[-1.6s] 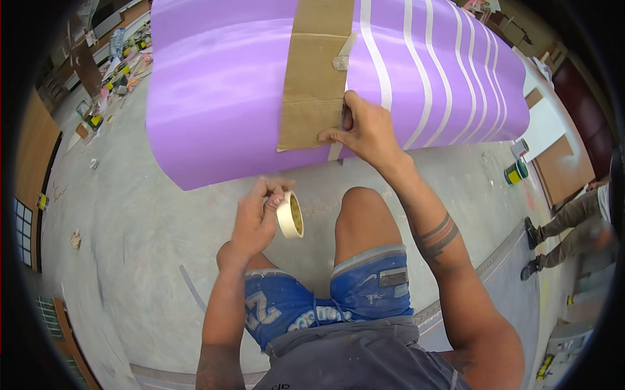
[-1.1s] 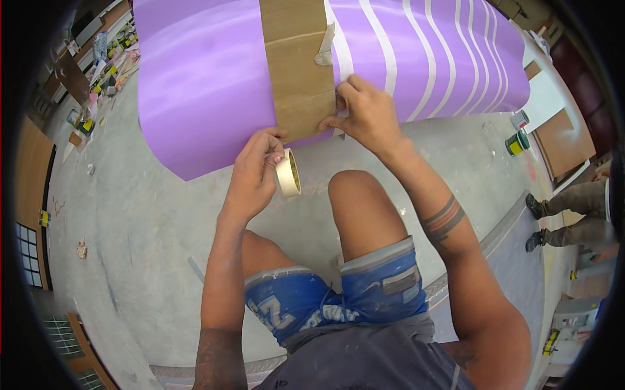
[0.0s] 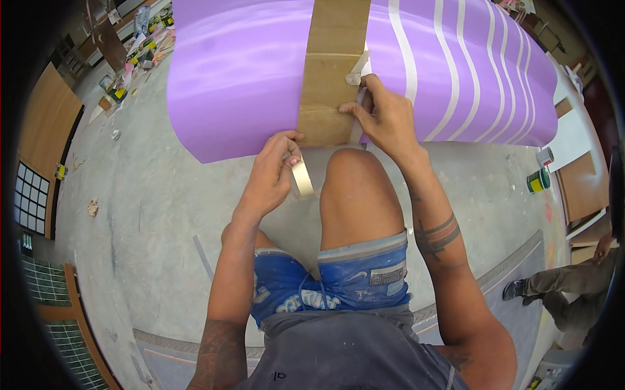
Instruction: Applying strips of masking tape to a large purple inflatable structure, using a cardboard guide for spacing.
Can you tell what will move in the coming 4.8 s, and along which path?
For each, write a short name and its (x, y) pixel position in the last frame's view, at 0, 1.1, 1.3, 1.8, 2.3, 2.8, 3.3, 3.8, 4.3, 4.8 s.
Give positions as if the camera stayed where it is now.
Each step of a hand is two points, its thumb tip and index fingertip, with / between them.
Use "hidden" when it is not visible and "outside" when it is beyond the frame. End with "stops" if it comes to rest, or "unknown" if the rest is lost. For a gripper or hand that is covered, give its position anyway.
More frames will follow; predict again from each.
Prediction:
roll of masking tape: (301, 178) (300, 175) (302, 170) (295, 158) (302, 149) (301, 151) (290, 151) (292, 152) (293, 148) (290, 155)
brown cardboard guide strip: (332, 58) (337, 48) (331, 51) (293, 61) (337, 52) (338, 53) (331, 57) (333, 44) (335, 38) (324, 45)
left hand: (291, 156)/(293, 157) (291, 155)/(294, 157) (289, 156)/(291, 156) (279, 131)/(281, 136) (296, 117)/(295, 124) (292, 126)/(289, 130) (286, 121)/(285, 126) (286, 123)/(283, 128) (287, 119)/(284, 125) (283, 126)/(275, 137)
right hand: (345, 106)/(358, 83) (345, 111)/(362, 90) (351, 107)/(369, 85) (334, 114)/(346, 89) (356, 88)/(361, 78) (358, 80)/(362, 73) (355, 85)/(356, 78) (348, 88)/(358, 79) (352, 84)/(356, 74) (352, 92)/(352, 79)

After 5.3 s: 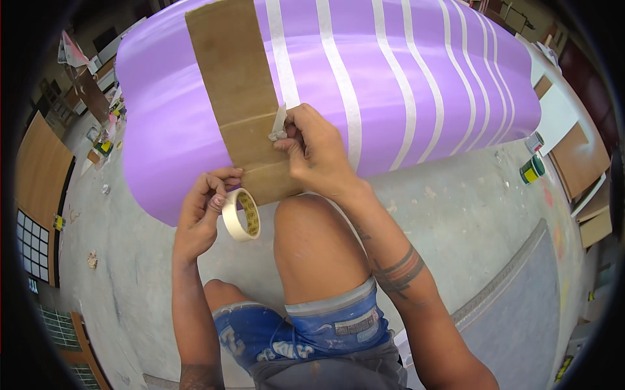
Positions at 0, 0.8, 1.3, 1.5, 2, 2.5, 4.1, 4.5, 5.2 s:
roll of masking tape: (241, 214) (244, 215) (246, 215) (233, 226) (253, 244) (253, 236) (263, 221) stops
brown cardboard guide strip: (244, 101) (252, 98) (264, 93) (272, 92) (264, 155) stops
left hand: (226, 191)/(222, 197) (230, 191)/(227, 198) (228, 192)/(229, 197) (222, 199)/(223, 203) (238, 217)/(240, 218) (239, 207)/(242, 207) (226, 155)/(227, 157) (229, 153)/(228, 155) (227, 154)/(231, 155)
right hand: (290, 140)/(285, 124) (296, 143)/(292, 125) (300, 144)/(299, 125) (302, 145)/(305, 124) (261, 282)/(263, 245) (252, 250)/(250, 251) (253, 206)/(258, 220) stops

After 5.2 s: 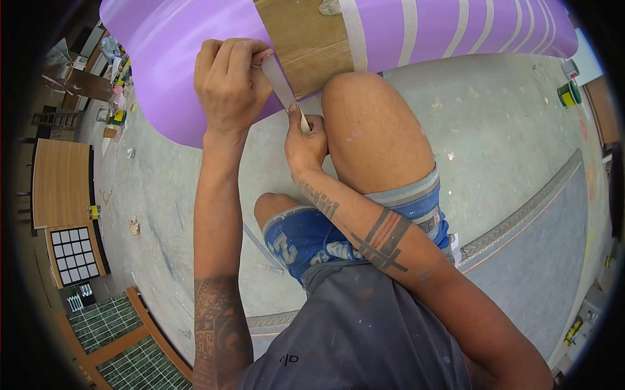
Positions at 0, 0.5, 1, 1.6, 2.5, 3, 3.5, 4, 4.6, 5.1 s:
left hand: (255, 52)/(260, 50) (255, 50)/(260, 50) (252, 56)/(257, 54) (255, 51)/(259, 51) (254, 49)/(262, 46) (255, 49)/(261, 48) (254, 50)/(262, 45) (255, 51)/(263, 46) (253, 52)/(264, 46) (257, 44)/(252, 32)

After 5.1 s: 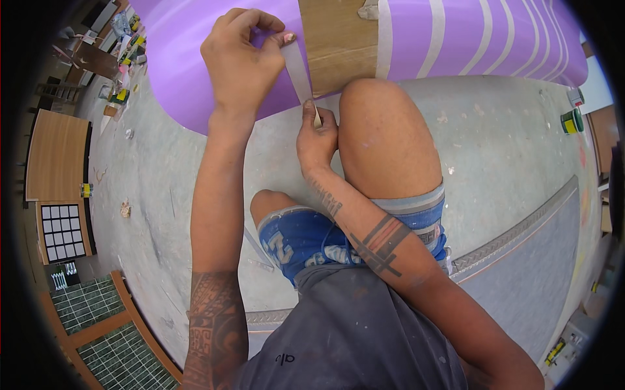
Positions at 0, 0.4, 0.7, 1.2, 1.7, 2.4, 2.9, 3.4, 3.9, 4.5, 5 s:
short strip of masking tape: (297, 71) (298, 70) (307, 66) (305, 70) (304, 70) (300, 72) (298, 81) (296, 74) (303, 75) (301, 84) (300, 73)
left hand: (281, 35)/(278, 22) (292, 75)/(289, 46) (306, 81)/(291, 41) (291, 61)/(294, 39) (290, 47)/(287, 30) (285, 44)/(282, 39) (278, 56)/(278, 50) (271, 44)/(270, 40) (283, 52)/(282, 47) (273, 69)/(278, 64) (275, 46)/(274, 40)

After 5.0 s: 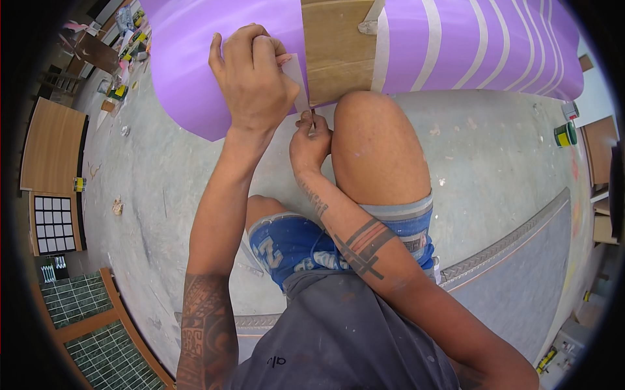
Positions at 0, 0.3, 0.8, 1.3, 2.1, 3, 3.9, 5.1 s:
roll of masking tape: (312, 125) (313, 123) (313, 125) (312, 125) (312, 124) (291, 168) outside outside
brown cardboard guide strip: (340, 37) (340, 37) (340, 37) (340, 37) (340, 37) (340, 37) outside outside
left hand: (276, 53)/(275, 47) (273, 50)/(274, 44) (274, 48)/(276, 42) (273, 49)/(274, 41) (298, 91)/(282, 64) (302, 110)/(295, 69) (309, 112)/(299, 69) unknown
right hand: (306, 111)/(302, 118) (306, 110)/(302, 118) (306, 110)/(301, 119) (306, 111)/(302, 119) (307, 112)/(303, 114) (290, 163)/(292, 169) outside outside

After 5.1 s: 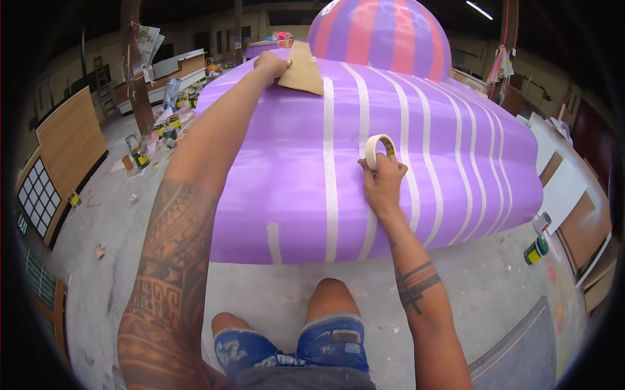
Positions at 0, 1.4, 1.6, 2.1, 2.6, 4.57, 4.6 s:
roll of masking tape: (380, 152) (379, 151) (381, 152) (378, 151) (377, 151) (277, 223) (268, 227)
brown cardboard guide strip: (302, 71) (302, 73) (303, 72) (306, 71) (307, 69) (266, 85) (266, 85)
left hand: (287, 62)/(274, 66) (304, 83)/(302, 67) (303, 68)/(299, 56) (300, 79)/(301, 74) (301, 76)/(300, 74) (270, 239)/(263, 215) (263, 242)/(257, 221)
right hand: (360, 163)/(368, 168) (361, 162)/(368, 165) (363, 162)/(370, 166) (362, 161)/(370, 167) (360, 159)/(368, 165) (266, 237)/(262, 219) (261, 243)/(256, 225)

